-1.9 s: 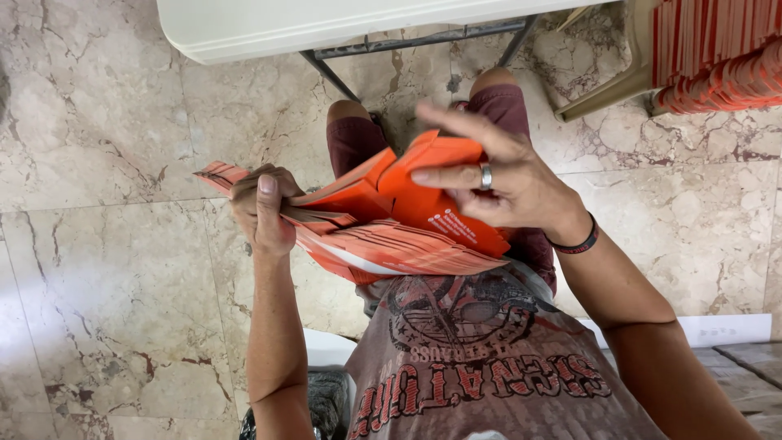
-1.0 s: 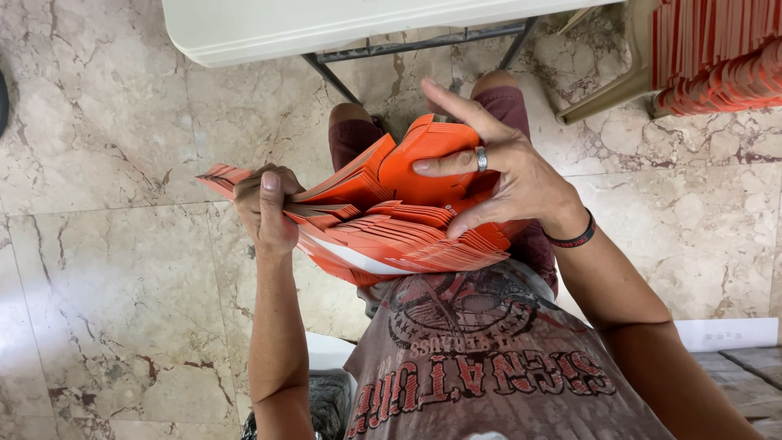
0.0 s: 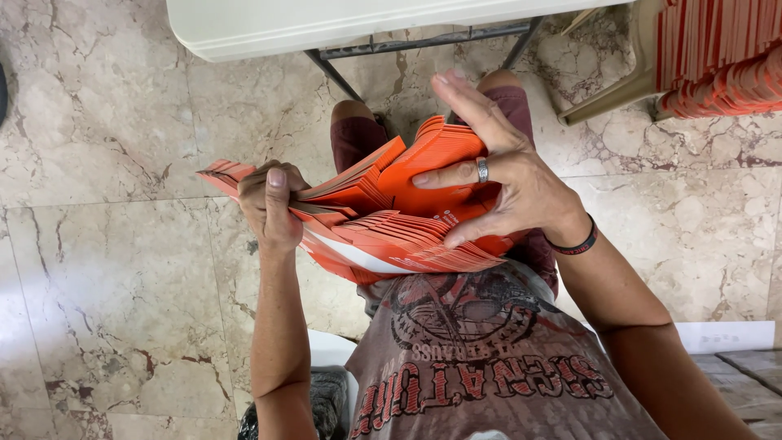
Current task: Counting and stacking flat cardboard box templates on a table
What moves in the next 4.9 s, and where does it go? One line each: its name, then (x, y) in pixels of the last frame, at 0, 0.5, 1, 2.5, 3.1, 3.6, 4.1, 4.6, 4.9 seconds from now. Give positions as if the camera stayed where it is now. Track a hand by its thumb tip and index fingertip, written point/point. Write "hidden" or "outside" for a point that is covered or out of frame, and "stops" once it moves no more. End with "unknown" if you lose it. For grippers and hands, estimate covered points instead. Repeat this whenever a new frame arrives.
right hand: (441, 241)/(419, 180) (436, 206)/(423, 170) (435, 235)/(411, 177) (421, 247)/(403, 186) (424, 235)/(403, 184) (423, 184)/(394, 186) (413, 238)/(401, 184) (419, 233)/(403, 186) (419, 231)/(404, 187)

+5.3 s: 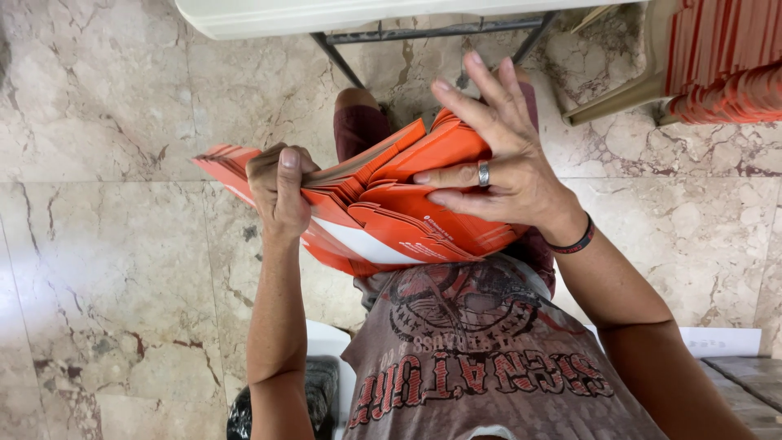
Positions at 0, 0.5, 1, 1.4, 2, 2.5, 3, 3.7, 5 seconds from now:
bundle of orange box templates: (376, 202) (407, 183) (408, 155) (407, 154) (401, 158) (397, 172) (379, 190) (403, 177) outside
single orange box template: hidden outside outside outside outside outside (365, 135) (375, 132) hidden
left hand: (288, 151)/(306, 190) (441, 98)/(402, 89) (472, 84)/(436, 90) (475, 74)/(437, 79) (473, 74)/(441, 74) (463, 60)/(453, 51) (219, 162)/(275, 127) (299, 155)/(300, 145) (177, 61)/outside
right hand: (426, 185)/(416, 176) (500, 126)/(501, 102) (622, 118)/(624, 108) outside outside outside (484, 248)/(467, 239) (518, 93)/(536, 114) (422, 22)/outside

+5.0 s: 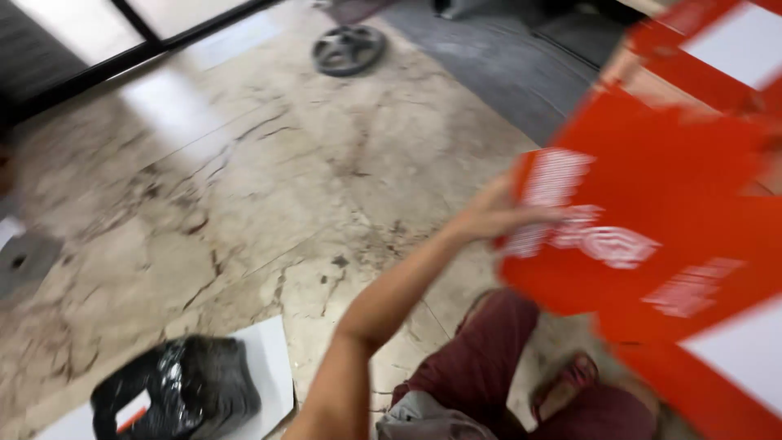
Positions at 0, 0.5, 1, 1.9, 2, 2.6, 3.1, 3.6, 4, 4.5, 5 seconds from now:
bundle of orange box templates: (684, 269) (681, 199) (759, 226) (720, 217) (718, 218) (761, 233) (719, 64) (687, 124) (729, 133) (741, 128) (732, 112)
left hand: (566, 216)/(572, 182) (722, 144)/(737, 91) (680, 156)/(672, 109) (682, 165)/(692, 112) (677, 163)/(691, 111) (700, 129)/(729, 84) outside (695, 14)/(697, 9) (681, 17)/(669, 16) (715, 4)/outside (651, 71)/(666, 39)

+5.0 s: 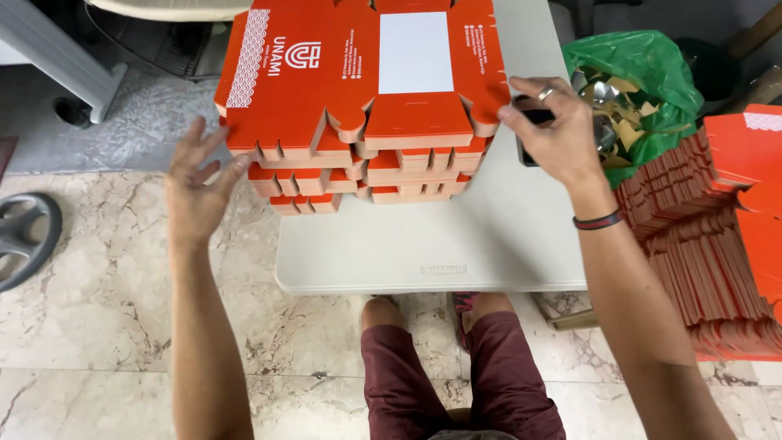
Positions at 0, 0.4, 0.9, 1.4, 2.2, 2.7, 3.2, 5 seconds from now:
bundle of orange box templates: (363, 71) (363, 64) (361, 65) (361, 65) (378, 78) stops
left hand: (248, 161)/(230, 128) (246, 149)/(234, 134) (249, 148)/(235, 138) (246, 150)/(229, 139) (323, 235)/(327, 226) (319, 231)/(320, 226) (635, 304)/(640, 270) outside
right hand: (504, 110)/(511, 82) (492, 132)/(495, 112) (491, 128)/(491, 119) (489, 126)/(492, 115) (543, 145)/(574, 123) (545, 152)/(572, 123) unknown

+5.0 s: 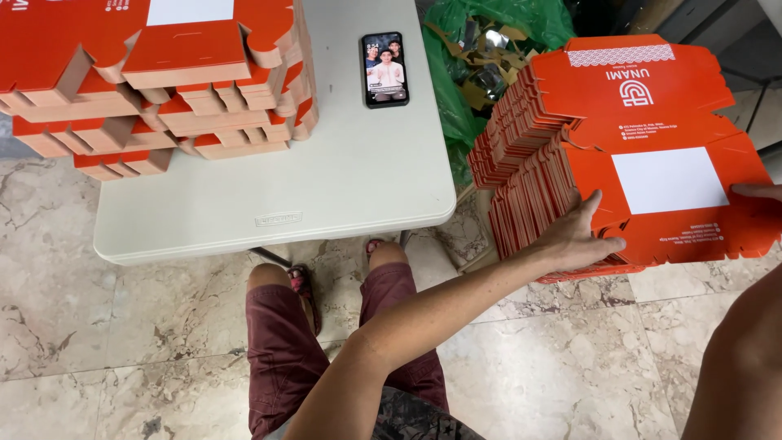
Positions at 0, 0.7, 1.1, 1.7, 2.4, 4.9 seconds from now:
bundle of orange box templates: (654, 153) (651, 150) (665, 153) (691, 128) (545, 340) (325, 353)
left hand: (629, 249)/(600, 195) (624, 244)/(597, 195) (620, 238)/(596, 188) (587, 231)/(565, 185) (364, 248)/(366, 243) (164, 368)/(184, 366)

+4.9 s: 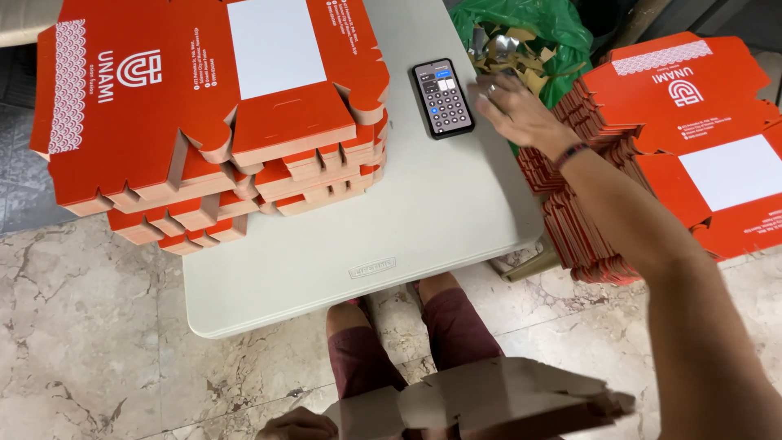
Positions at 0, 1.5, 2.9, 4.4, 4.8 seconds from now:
bundle of orange box templates: (470, 401) (462, 393) (447, 424) (423, 342) (399, 350)
left hand: outside/(334, 439) (329, 436)/(336, 425) outside/(297, 406) (347, 382)/(328, 364) (315, 390)/(283, 391)
right hand: (481, 98)/(470, 85) (432, 100)/(451, 91) (573, 361)/(558, 357) (525, 334)/(528, 333) (519, 349)/(529, 354)

